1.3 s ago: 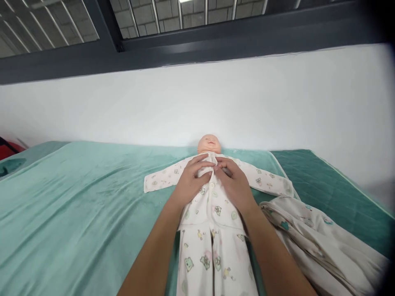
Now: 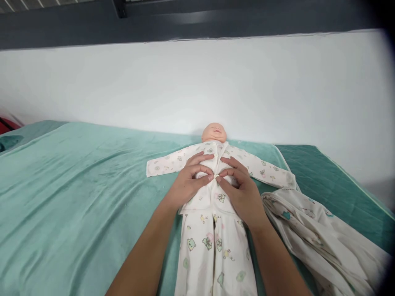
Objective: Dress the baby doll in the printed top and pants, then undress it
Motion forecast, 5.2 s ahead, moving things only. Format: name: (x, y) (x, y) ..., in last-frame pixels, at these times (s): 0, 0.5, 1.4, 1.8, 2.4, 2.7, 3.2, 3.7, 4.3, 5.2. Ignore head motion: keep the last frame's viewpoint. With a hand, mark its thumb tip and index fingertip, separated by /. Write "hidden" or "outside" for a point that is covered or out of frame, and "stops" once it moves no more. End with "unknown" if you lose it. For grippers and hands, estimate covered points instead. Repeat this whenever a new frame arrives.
printed baby top: (214, 176) (215, 175) (215, 174) (215, 174) (202, 181) (188, 177) (185, 181) (179, 180) (252, 185) (251, 183)
left hand: (215, 177)/(216, 180) (218, 179)/(216, 175) (215, 180)/(223, 170) (215, 177)/(214, 178) (202, 168)/(200, 169) (183, 162)/(180, 162) (193, 161)/(191, 165) (176, 159)/(176, 165) (183, 167)/(187, 157) (172, 160)/(179, 147)
right hand: (220, 177)/(220, 179) (222, 177)/(219, 179) (216, 182)/(217, 176) (218, 180)/(221, 179) (251, 172)/(253, 170) (246, 174)/(253, 164) (238, 168)/(242, 167) (252, 170)/(247, 167) (262, 175)/(264, 173) (237, 162)/(239, 158)

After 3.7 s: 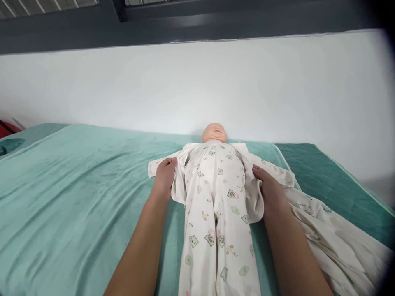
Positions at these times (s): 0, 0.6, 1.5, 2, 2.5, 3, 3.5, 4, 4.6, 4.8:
baby doll: (215, 137) (215, 137) (215, 137) (215, 137) (215, 137) (211, 135) (212, 137) (220, 134) (224, 134) (220, 137)
printed baby top: (180, 179) (253, 184) (252, 182) (253, 192) (253, 186) (180, 183) (181, 180) (184, 178) (187, 179) (188, 183)
left hand: (178, 159)/(178, 165) (184, 167)/(188, 157) (173, 160)/(180, 148) (186, 158)/(192, 148) (183, 157)/(184, 152) (182, 160)/(186, 149) (174, 154)/(177, 149) (170, 154)/(176, 149) (172, 158)/(174, 151) (181, 159)/(180, 152)
right hand: (252, 169)/(247, 166) (263, 173)/(264, 172) (238, 161)/(239, 157) (236, 161)/(233, 151) (240, 161)/(239, 155) (222, 152)/(210, 144) (182, 159)/(184, 157) (189, 154)/(187, 151) (192, 151)/(192, 148) (186, 157)/(186, 153)

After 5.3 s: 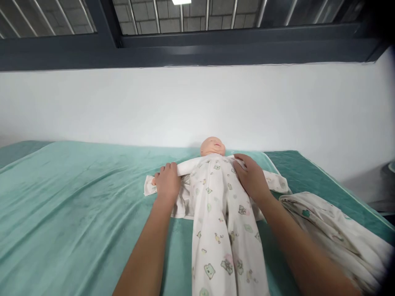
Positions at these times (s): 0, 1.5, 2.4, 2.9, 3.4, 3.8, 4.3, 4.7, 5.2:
baby doll: (213, 151) (212, 149) (208, 144) (199, 142) (209, 149) (211, 157) stops
printed baby top: (185, 196) (254, 189) (251, 188) (246, 188) (262, 195) stops
printed baby pants: (225, 226) (225, 226) (225, 226) (225, 226) (225, 226) (222, 231) (216, 229) (218, 233) (218, 244)
left hand: (175, 173)/(175, 171) (241, 170)/(243, 165) (238, 165)/(238, 161) (228, 160)/(228, 157) (243, 171)/(241, 164) (224, 163)/(225, 159) (208, 169)/(204, 163) (212, 172)/(206, 173) (211, 174)/(199, 180)
right hand: (234, 162)/(231, 156) (257, 166)/(253, 166) (260, 162)/(256, 163) (263, 162)/(260, 162) (286, 164)/(288, 155) (238, 164)/(236, 155) (218, 175)/(221, 165) (217, 179)/(220, 165) (219, 184)/(226, 185)

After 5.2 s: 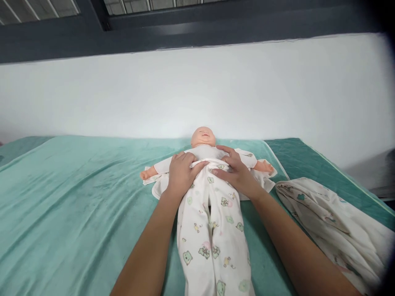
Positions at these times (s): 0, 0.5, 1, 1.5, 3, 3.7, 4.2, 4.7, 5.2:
printed baby pants: (211, 226) (217, 254) (216, 259) (218, 270) (219, 257) (221, 266) (218, 268) (219, 264) outside
left hand: (206, 162)/(195, 168) (192, 167)/(187, 174) (189, 176)/(186, 182) (188, 211)/(189, 217) (194, 202)/(192, 201) (202, 223)/(195, 219) (196, 211)/(194, 209) (203, 261)/(200, 263) (192, 260)/(195, 256)
right hand: (213, 171)/(221, 172) (249, 171)/(247, 183) (227, 197)/(236, 196) (228, 197)/(234, 202) (233, 191)/(234, 197) (240, 220)/(239, 221) (224, 238)/(231, 228) (230, 226)/(231, 219) outside/(236, 285)

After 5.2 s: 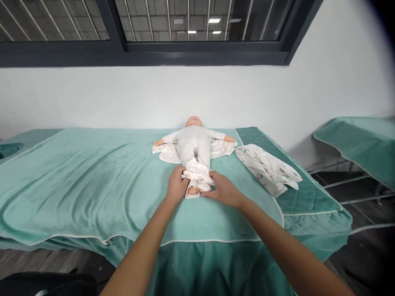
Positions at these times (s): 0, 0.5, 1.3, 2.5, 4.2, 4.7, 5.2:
baby doll: (194, 142) (194, 142) (194, 142) (194, 142) (125, 132) (117, 139) (120, 144)
printed baby top: (220, 148) (220, 148) (220, 148) (220, 148) (220, 148) (220, 148) (196, 152)
printed baby pants: (197, 178) (196, 201) (205, 154) (177, 182) (151, 169) (151, 169) (170, 181)
left hand: (186, 177)/(187, 175) (191, 198)/(186, 202) unknown
right hand: (202, 194)/(206, 180) (208, 204)/(213, 195) outside/(262, 50) (177, 70)/(180, 98) unknown

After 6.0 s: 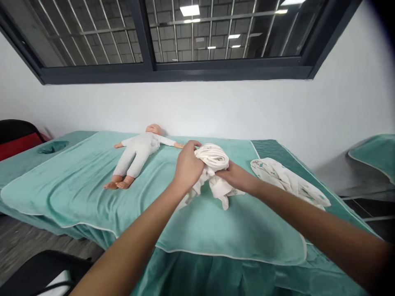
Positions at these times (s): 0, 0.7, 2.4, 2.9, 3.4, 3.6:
printed baby top: (213, 160) (77, 233) (75, 277) hidden hidden hidden
printed baby pants: (201, 181) (80, 249) (60, 280) hidden hidden hidden
white garment with teal prints: (287, 181) (287, 181) (287, 181) (287, 181) (283, 182) (277, 180)
left hand: (200, 156)/(202, 145) (61, 246)/(57, 233) (185, 258)/(189, 236) unknown
right hand: (214, 170)/(209, 158) (193, 205)/(189, 190) (276, 196)/(276, 185) unknown

